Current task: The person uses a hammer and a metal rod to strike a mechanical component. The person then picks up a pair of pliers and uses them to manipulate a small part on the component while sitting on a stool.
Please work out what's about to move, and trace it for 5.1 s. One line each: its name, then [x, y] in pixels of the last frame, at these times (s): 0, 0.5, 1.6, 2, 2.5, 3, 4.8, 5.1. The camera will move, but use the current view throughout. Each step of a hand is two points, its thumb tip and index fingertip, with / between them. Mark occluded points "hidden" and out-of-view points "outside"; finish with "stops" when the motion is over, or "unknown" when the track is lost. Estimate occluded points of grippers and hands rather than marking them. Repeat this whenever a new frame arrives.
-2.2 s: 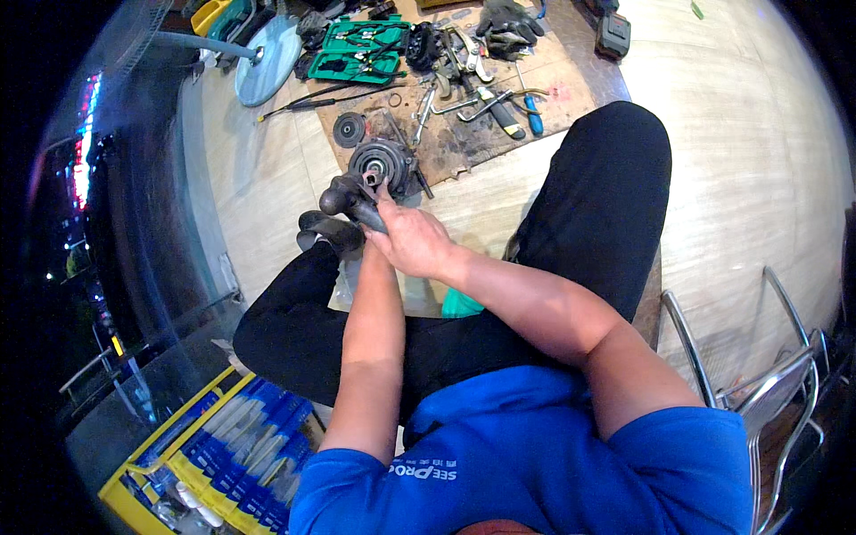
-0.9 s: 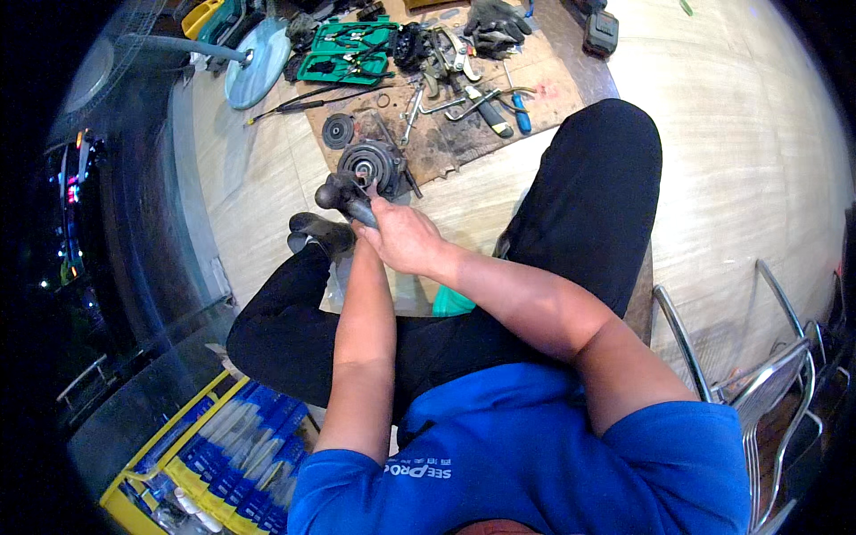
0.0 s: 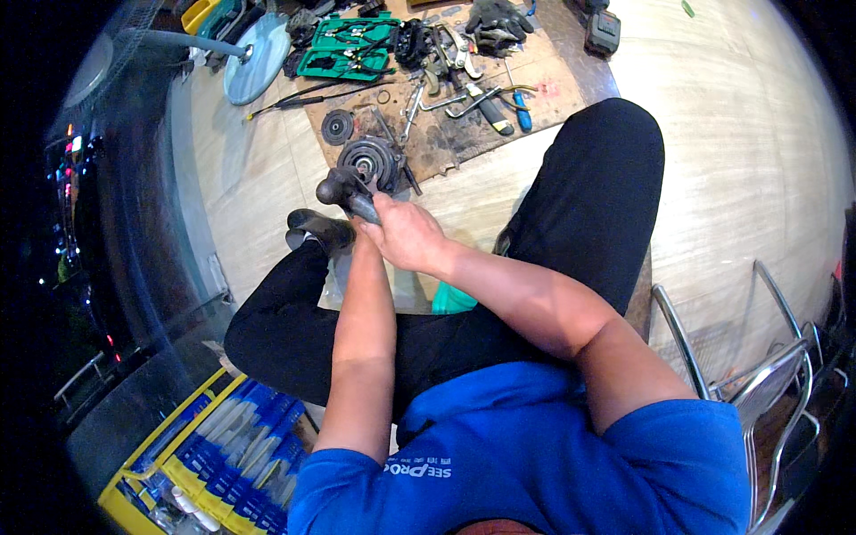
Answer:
ball-peen hammer with gray metal handle: [364, 209] [372, 202] [360, 204] [360, 200] [362, 195] [363, 185] [362, 190] [345, 234]
left hand: [369, 180]/[362, 173] [372, 183]/[366, 177] [311, 177]/[324, 165] [336, 156]/[349, 148] [339, 156]/[350, 148] [346, 155]/[355, 149] [352, 154]/[348, 146] [337, 165]/[329, 161]
right hand: [370, 222]/[383, 205] [375, 221]/[389, 204] [365, 225]/[379, 207] [368, 221]/[382, 201] [369, 216]/[382, 181] [365, 203]/[381, 178] [368, 210]/[380, 194] [354, 253]/[361, 229]

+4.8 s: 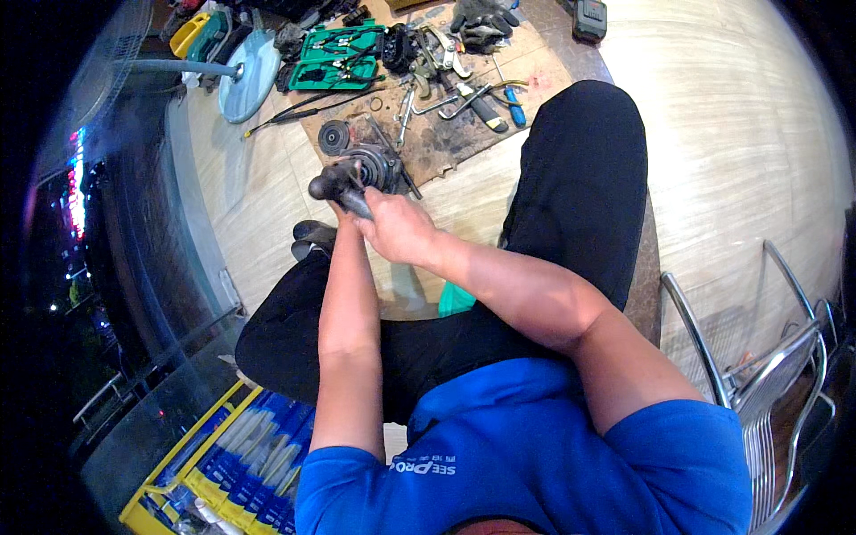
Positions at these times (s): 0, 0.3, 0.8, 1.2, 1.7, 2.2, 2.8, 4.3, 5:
ball-peen hammer with gray metal handle: [356, 202] [344, 247] [342, 242] [346, 214] [347, 214] [344, 210] [356, 204] [350, 214] [335, 226]
short steel socket tube: hidden [317, 183] [332, 181] [338, 179] [343, 182] [340, 178] [350, 174] hidden hidden
left hand: [347, 165]/[343, 158] [333, 177]/[325, 174] [346, 177]/[338, 174] [344, 181]/[341, 180] [348, 173]/[344, 171] [327, 194]/[345, 177] [341, 185]/[359, 182] [346, 181]/[342, 176] [353, 178]/[347, 175]
right hand: [363, 222]/[374, 205] [353, 264]/[359, 241] [356, 261]/[359, 234] [354, 235]/[365, 213] [357, 235]/[365, 190] [353, 230]/[366, 212] [361, 226]/[373, 209] [354, 233]/[364, 215] [353, 234]/[361, 212]

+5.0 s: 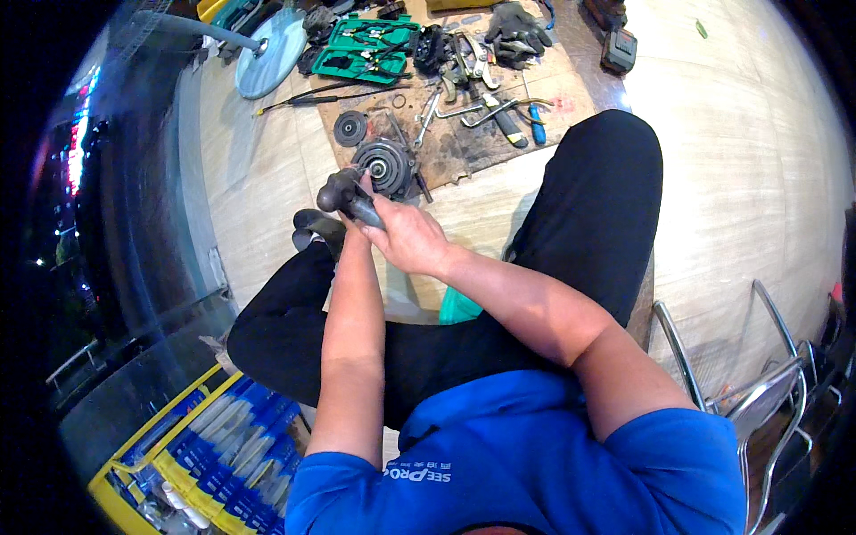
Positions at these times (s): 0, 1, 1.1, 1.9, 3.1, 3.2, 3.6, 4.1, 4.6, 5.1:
ball-peen hammer with gray metal handle: [365, 213] [480, 162] [481, 160] [512, 173] [532, 115] [525, 112] [478, 120] stops
short steel socket tube: hidden [319, 175] [307, 176] [245, 203] [495, 136] stops
left hand: [372, 170]/[367, 166] [330, 165]/[324, 165] [319, 168]/[312, 167] [284, 189]/[276, 176] [498, 157]/[492, 164] [486, 175]/[480, 178] [428, 284]/[428, 274] [421, 288]/[423, 269] [397, 296]/[409, 267] [377, 277]/[397, 251]
right hand: [374, 224]/[385, 203] [463, 138]/[468, 148] [467, 139]/[470, 149] [506, 169]/[516, 169] [529, 91]/[543, 84] [507, 78]/[520, 71] [404, 150]/[409, 130] [413, 155]/[419, 126] [445, 95]/[449, 89] [428, 78]/[401, 49]

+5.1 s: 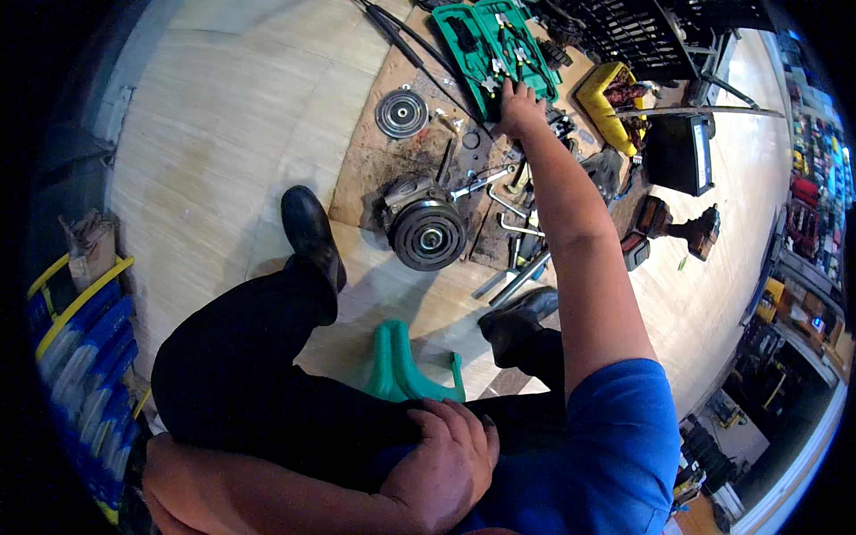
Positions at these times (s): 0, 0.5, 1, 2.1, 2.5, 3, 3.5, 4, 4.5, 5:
black and yellow snap ring pliers: [490, 87] [487, 122] [455, 144] [517, 361] [489, 343] [487, 337] [484, 351] [466, 369] [462, 366] [472, 368]
small dark snap ring: [471, 139] [471, 139] hidden [447, 298] [437, 324] [431, 325] [379, 248] [393, 246] stops
left hand: [465, 454]/[473, 421] [473, 455]/[480, 423] [468, 451]/[475, 417] [463, 354]/[463, 336] [458, 364]/[454, 356] [450, 361]/[466, 338] [417, 287]/[420, 280] [420, 282]/[421, 270] stops
right hand: [498, 129]/[509, 79] [487, 128]/[494, 125] [473, 149]/[475, 147] [486, 365]/[480, 361] [465, 360]/[465, 360] [462, 357]/[459, 350] [461, 363]/[452, 351] [458, 385]/[443, 375] [455, 380]/[436, 369] [464, 376]/[450, 375]

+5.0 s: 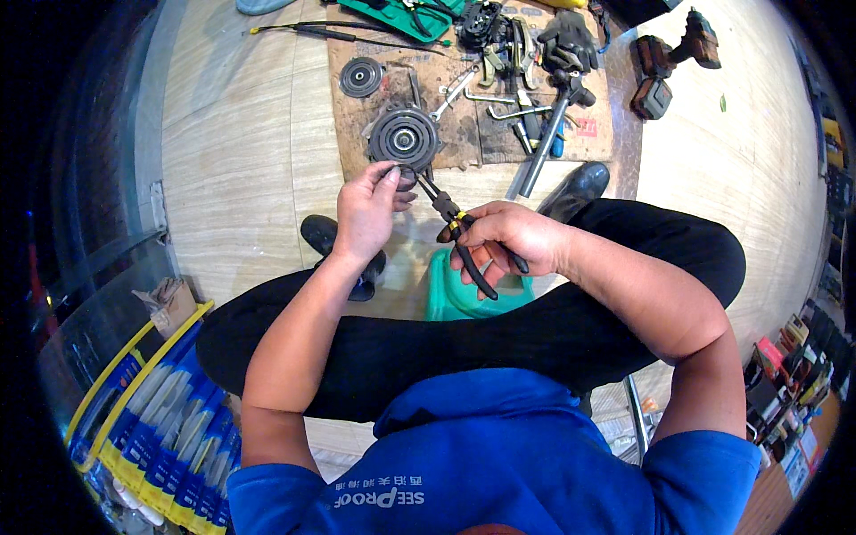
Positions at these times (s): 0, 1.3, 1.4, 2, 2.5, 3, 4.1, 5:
black and yellow snap ring pliers: [457, 221] [455, 222] [451, 220] [444, 229] [439, 192] [437, 167] [432, 152] [459, 184]
small dark snap ring: [404, 177] [412, 179] [411, 178] [405, 185] hidden hidden [402, 159] hidden
left hand: [393, 172]/[401, 166] [404, 176]/[408, 167] [404, 176]/[406, 164] [434, 215]/[441, 202] [432, 194]/[438, 185] [416, 165]/[418, 137] [441, 151]/[464, 151] [417, 144]/[436, 146]
right hand: [460, 237]/[454, 246] [456, 232]/[448, 248] [452, 229]/[445, 245] [444, 218]/[440, 232] [465, 242]/[461, 175] [461, 196]/[469, 153] [461, 177]/[470, 134] [490, 213]/[507, 167]

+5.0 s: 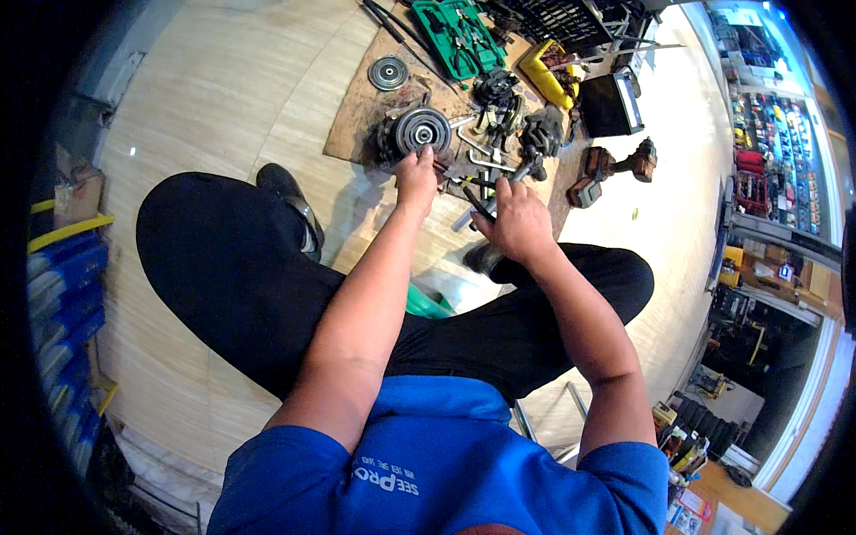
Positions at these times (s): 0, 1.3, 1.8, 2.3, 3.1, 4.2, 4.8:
black and yellow snap ring pliers: [463, 186] [494, 173] [455, 66] [461, 51] [448, 46] [450, 51] [456, 54]
left hand: [428, 145]/[441, 155] [377, 113]/[381, 120] [369, 101]/[373, 107] [375, 107]/[379, 105] unknown
right hand: [480, 217]/[506, 187] [492, 186]/[509, 180] [454, 76]/[458, 95] [455, 60]/[463, 66] [442, 52]/[462, 60] [443, 61]/[468, 58] [457, 73]/[467, 63]

